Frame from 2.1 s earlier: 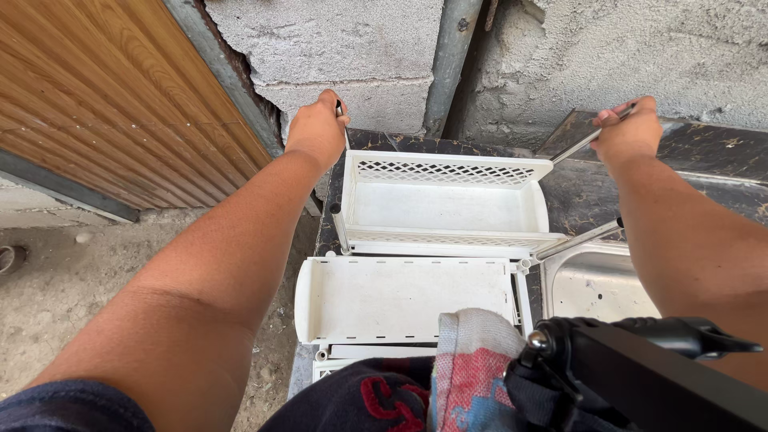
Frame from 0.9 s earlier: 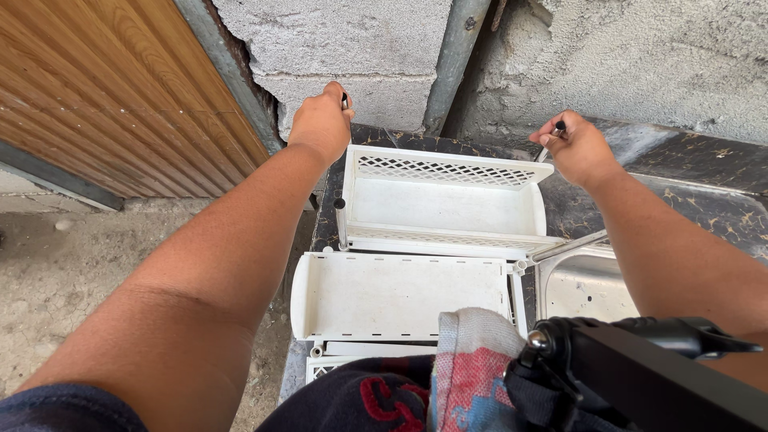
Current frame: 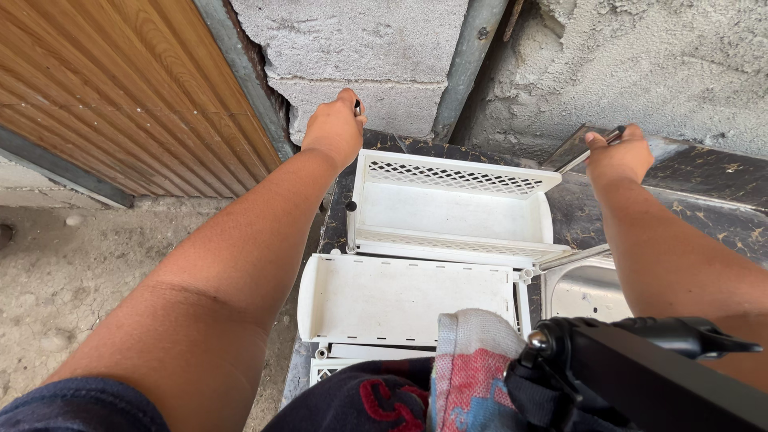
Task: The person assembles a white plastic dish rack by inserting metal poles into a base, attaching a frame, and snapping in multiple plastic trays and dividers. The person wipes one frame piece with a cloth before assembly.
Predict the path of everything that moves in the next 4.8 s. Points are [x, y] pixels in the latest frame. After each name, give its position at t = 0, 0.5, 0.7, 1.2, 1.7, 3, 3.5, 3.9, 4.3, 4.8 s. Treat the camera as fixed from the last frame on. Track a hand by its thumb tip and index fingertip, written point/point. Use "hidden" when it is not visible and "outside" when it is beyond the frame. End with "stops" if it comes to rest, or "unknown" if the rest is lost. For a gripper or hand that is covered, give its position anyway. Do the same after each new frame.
white rectangular plastic frame: [420, 348] [420, 348] [420, 348] [420, 348] [420, 348] [430, 356] [432, 358] [452, 347] [467, 354] [476, 353]
white slotted plastic tray: [408, 301] [408, 301] [408, 301] [408, 301] [408, 301] [409, 316] [414, 308] [422, 308] [455, 327] [463, 346]
metal pole with black tip: [588, 152] [591, 156] [583, 162] [577, 165] [579, 164] [591, 175] stops
metal pole with black tip: [359, 122] hidden hidden hidden hidden [356, 144] stops
left hand: [361, 119]/[354, 115] [358, 116]/[355, 110] [360, 116]/[359, 108] [370, 92]/[373, 114] [377, 94]/[377, 111] [328, 307]/[313, 301] [326, 321]/[320, 304] [321, 321]/[317, 308] [339, 325]/[351, 320] [343, 346]/[356, 330]
right hand: [589, 138]/[606, 145] [596, 129]/[602, 125] [606, 129]/[607, 112] [613, 109]/[614, 113] [608, 102]/[607, 108] [538, 349]/[546, 336] [541, 335]/[544, 331] [568, 332]/[565, 330] [604, 335]/[596, 325] [614, 334]/[616, 319]

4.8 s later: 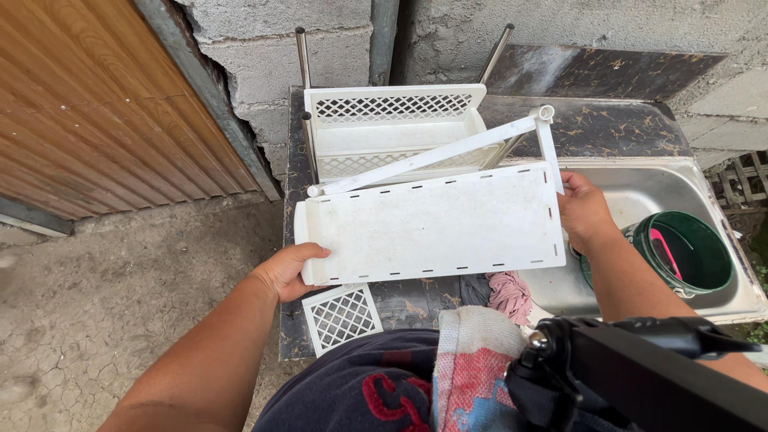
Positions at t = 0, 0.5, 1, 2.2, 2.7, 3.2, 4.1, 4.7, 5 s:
white rectangular plastic frame: [434, 192] [434, 192] [428, 199] [452, 193] [621, 152] [689, 110] [451, 172] [380, 112] [373, 100]
white slotted plastic tray: [430, 227] [436, 218] [427, 212] [461, 206] [399, 224] [419, 237] [411, 249] stops
pink cloth: [509, 296] [509, 296] [509, 296] [509, 296] [509, 296] [509, 296] [509, 296] [515, 274] [519, 263]
left hand: [328, 251]/[338, 245] [319, 250]/[330, 243] [321, 238]/[337, 234] [313, 218]/[340, 214] [279, 234]/[301, 233] [334, 229]/[342, 231] [329, 145]/[346, 152] [226, 112]/[289, 142] [210, 105]/[273, 137]
right hand: [544, 189]/[544, 180] [549, 195]/[555, 186] [528, 202]/[536, 187] [559, 189]/[559, 173] [724, 198]/[722, 204] [740, 223]/[739, 228] [546, 198]/[546, 198] [527, 197]/[512, 201] [529, 210]/[520, 212]

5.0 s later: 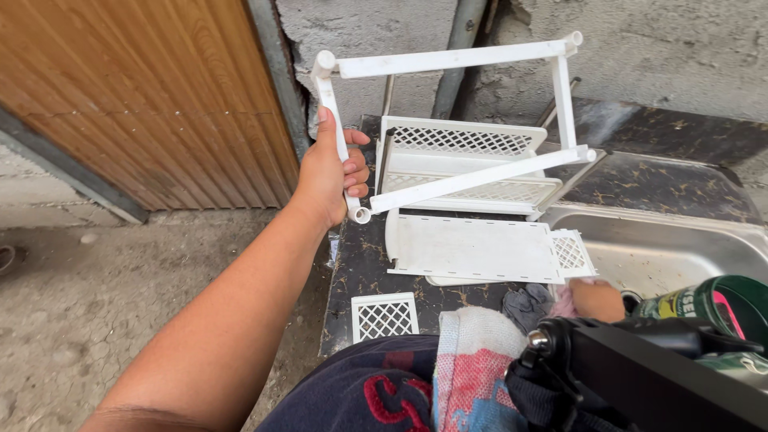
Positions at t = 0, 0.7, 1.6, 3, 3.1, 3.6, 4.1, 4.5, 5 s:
white rectangular plastic frame: [454, 122] [529, 151] [495, 112] [455, 106] [444, 99] [473, 93] [501, 147] [501, 178] [482, 173]
pink cloth: [564, 300] [474, 204] [553, 212] [560, 198] [545, 207] [529, 214] [559, 181] [596, 165] [629, 180]
left hand: [320, 107]/[361, 142] [427, 100]/[437, 145] [348, 38]/[366, 68] [432, 122]/[440, 138] [417, 113]/[426, 129] [423, 113]/[398, 72] [447, 150]/[449, 91] [452, 162]/[474, 104] [438, 144]/[471, 91]
right hand: [582, 249]/[571, 250] [481, 225]/[476, 178] [552, 227]/[570, 186] [560, 182]/[574, 179] [565, 184]/[572, 180] [533, 186]/[531, 169] [563, 155]/[571, 144] [628, 125]/[633, 123] [703, 139]/[671, 128]

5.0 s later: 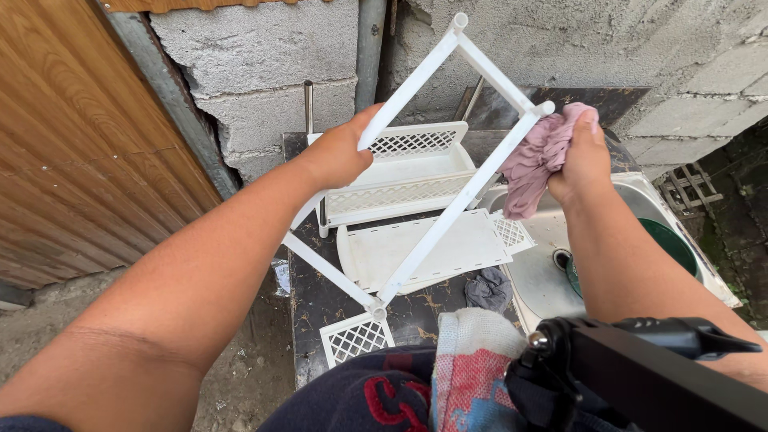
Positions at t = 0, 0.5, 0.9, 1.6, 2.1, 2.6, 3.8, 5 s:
white rectangular plastic frame: [414, 174] [382, 211] [402, 228] [359, 215] [368, 208] [362, 216] [330, 92] [422, 83]
pink cloth: [540, 156] [528, 181] [505, 181] [492, 209] [487, 189] [492, 201] [510, 270] [510, 270]
left hand: [365, 154]/[386, 98] [358, 178]/[389, 132] [372, 203]/[408, 160] [322, 188]/[338, 138] [329, 191]/[340, 164] [318, 192]/[331, 174] [292, 106]/[302, 110] [289, 105]/[296, 115]
right hand: [587, 109]/[561, 104] [529, 138]/[526, 138] [493, 145]/[495, 121] [486, 179]/[470, 169] [495, 152]/[479, 153] [487, 162]/[477, 165] [491, 192]/[477, 200] [548, 106]/[538, 118]

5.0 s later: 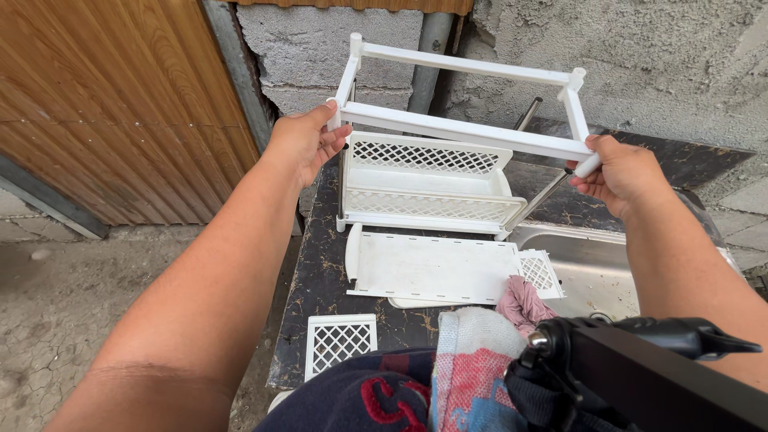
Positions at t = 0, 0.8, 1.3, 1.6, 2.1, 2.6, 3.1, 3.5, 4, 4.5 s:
left hand: [332, 102]/[338, 113] [329, 117]/[333, 133] [332, 115]/[350, 135] [335, 119]/[351, 134] [340, 121]/[351, 136] [337, 122]/[349, 135] [333, 121]/[346, 135] [335, 122]/[348, 135] stops
right hand: [593, 139]/[581, 150] [587, 141]/[576, 160] [587, 129]/[571, 148] [584, 134]/[570, 154] [579, 139]/[568, 158] [585, 132]/[569, 150] [581, 124]/[569, 148] [579, 126]/[569, 147] [575, 136]/[562, 155] [574, 135]/[559, 157]

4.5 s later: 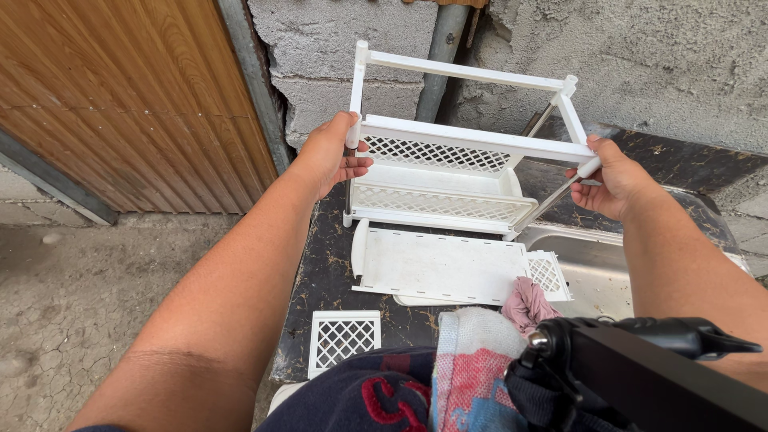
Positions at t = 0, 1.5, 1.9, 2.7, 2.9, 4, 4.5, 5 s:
left hand: [352, 116]/[361, 128] [353, 89]/[341, 107] [357, 92]/[361, 80] [373, 34]/[364, 70] [371, 39]/[366, 68] [362, 45]/[363, 74] [343, 81]/[357, 112] [363, 149]/[358, 142]
right hand: [593, 139]/[576, 161] [598, 142]/[570, 167] [600, 145]/[573, 169] [599, 145]/[569, 169] [600, 144]/[565, 167] [608, 144]/[571, 168] stops

